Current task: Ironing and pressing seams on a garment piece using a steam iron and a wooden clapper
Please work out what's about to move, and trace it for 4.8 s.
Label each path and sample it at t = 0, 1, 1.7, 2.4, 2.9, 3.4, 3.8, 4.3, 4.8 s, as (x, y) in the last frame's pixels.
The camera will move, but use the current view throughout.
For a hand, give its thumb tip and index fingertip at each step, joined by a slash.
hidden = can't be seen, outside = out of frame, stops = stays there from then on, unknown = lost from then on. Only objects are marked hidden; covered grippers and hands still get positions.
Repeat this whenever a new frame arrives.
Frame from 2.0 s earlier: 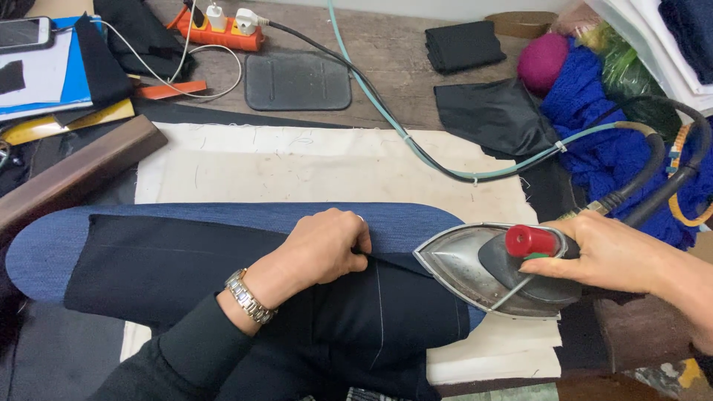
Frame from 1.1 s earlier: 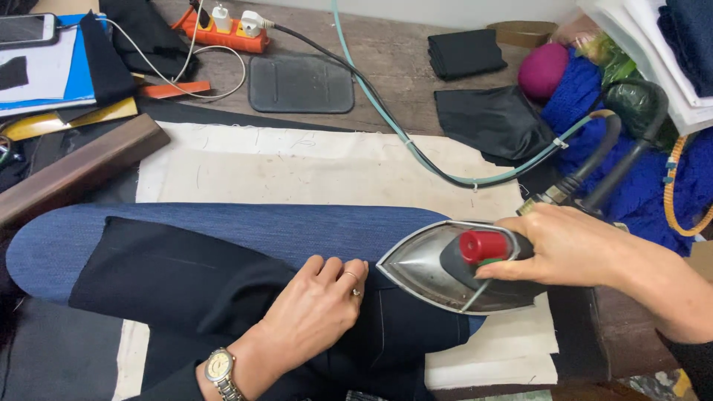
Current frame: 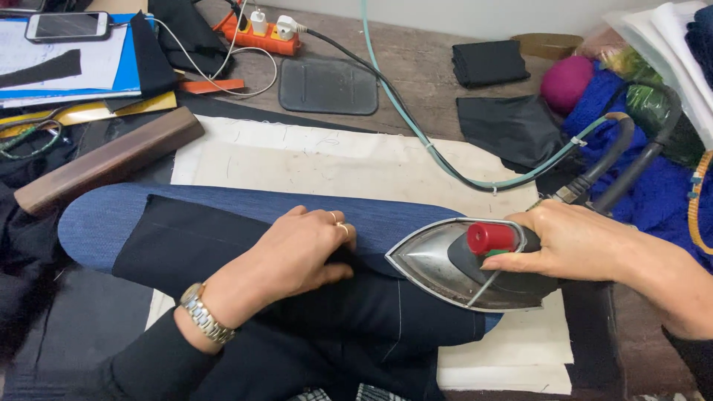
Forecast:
steam iron with red knob: (470, 264) (470, 264) (467, 262) (438, 259) (453, 262) stops
left hand: (344, 267)/(342, 247) (333, 255)/(340, 243) (322, 277)/(339, 249) (310, 256)/(321, 244) (320, 253)/(318, 239) (285, 246)/(297, 232) (295, 255)/(301, 240) (290, 257)/(293, 247) (280, 297)/(282, 269)
right hand: (486, 266)/(507, 258) (488, 267)/(509, 259) (481, 265)/(498, 255) (442, 263)/(470, 251) (462, 263)/(485, 254) (464, 263)/(488, 255) (466, 263)/(487, 256) (467, 263)/(489, 258) (466, 264)/(481, 255)

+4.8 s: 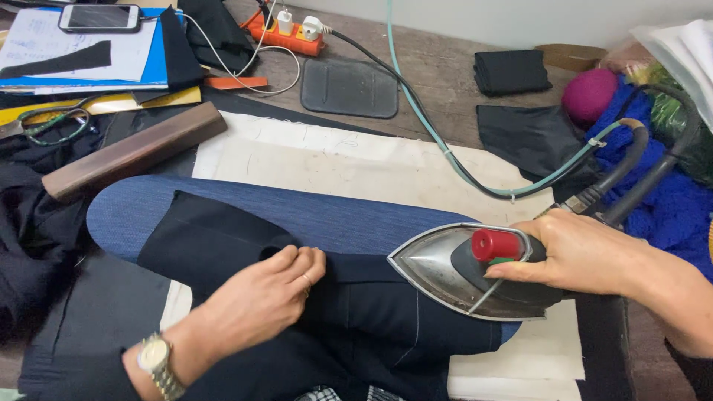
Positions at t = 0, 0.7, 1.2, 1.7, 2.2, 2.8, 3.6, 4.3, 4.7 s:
steam iron with red knob: (477, 272) (451, 267) (412, 267) (410, 272) (415, 274) (416, 276) (413, 272) (385, 265) (348, 259)
dark navy garment piece: (322, 311) (321, 310) (322, 314) (322, 315) (324, 323) (314, 328) (309, 324) stops
left hand: (299, 295)/(301, 268) (318, 322)/(338, 268) (301, 306)/(316, 268) (217, 230)/(222, 218) (251, 244)/(261, 239) (255, 241)/(265, 236) (249, 265)/(255, 240) (250, 276)/(273, 243) (248, 274)/(258, 247)
right hand: (489, 273)/(503, 265) (456, 273)/(483, 258) (410, 270)/(440, 249) (411, 271)/(437, 257) (418, 272)/(449, 259) (422, 270)/(434, 255) (421, 269)/(434, 257) (382, 261)/(414, 242) (332, 249)/(386, 239)

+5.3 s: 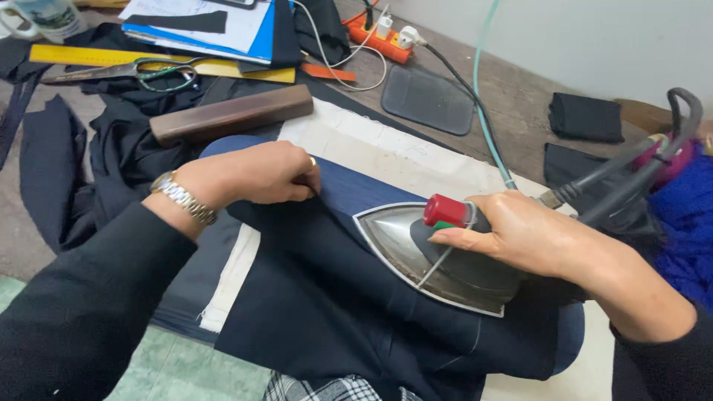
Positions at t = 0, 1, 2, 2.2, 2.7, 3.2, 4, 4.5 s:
steam iron with red knob: (441, 256) (439, 255) (404, 233) (399, 232) (396, 236) (395, 237) (398, 237) (392, 232)
left hand: (302, 197)/(313, 198) (308, 203)/(299, 210) (291, 228)/(306, 203) (274, 222)/(299, 196) (253, 181)/(258, 181) (242, 186)/(251, 182) (240, 199)/(242, 190) (262, 232)/(270, 190)
right hand: (436, 239)/(482, 244) (438, 237)/(476, 241) (389, 218)/(451, 217) (387, 218)/(436, 214) (396, 216)/(426, 210) (397, 218)/(420, 212) (397, 218)/(420, 211) (388, 215)/(419, 204)

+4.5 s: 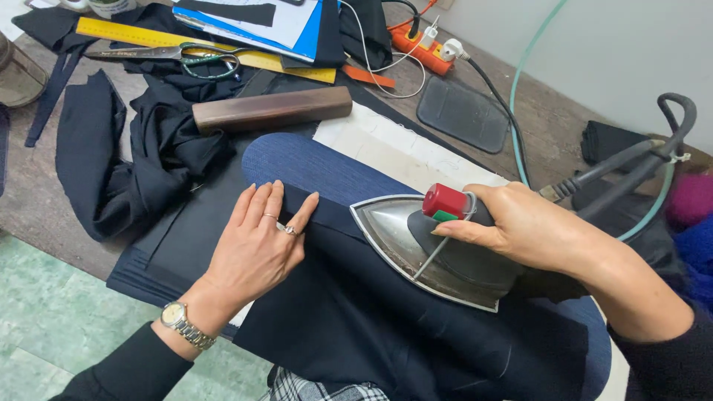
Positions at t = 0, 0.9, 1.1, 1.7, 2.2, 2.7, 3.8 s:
steam iron with red knob: (439, 250) (398, 230) (389, 225) (358, 209) (333, 187) (340, 182) (493, 276)
wooden clapper block: (272, 110) (272, 110) (272, 110) (272, 110) (275, 106) (243, 56) (241, 180)
left hand: (303, 234)/(318, 194) (293, 231)/(293, 195) (292, 234)/(290, 195) (247, 216)/(262, 195) (266, 129)/(270, 95) (234, 77)/(235, 64) (252, 213)/(271, 165)
right hand: (438, 233)/(468, 225) (387, 216)/(436, 200) (376, 213)/(425, 194) (332, 193)/(388, 184) (304, 173)/(349, 167) (305, 173)/(355, 173) (468, 263)/(512, 258)

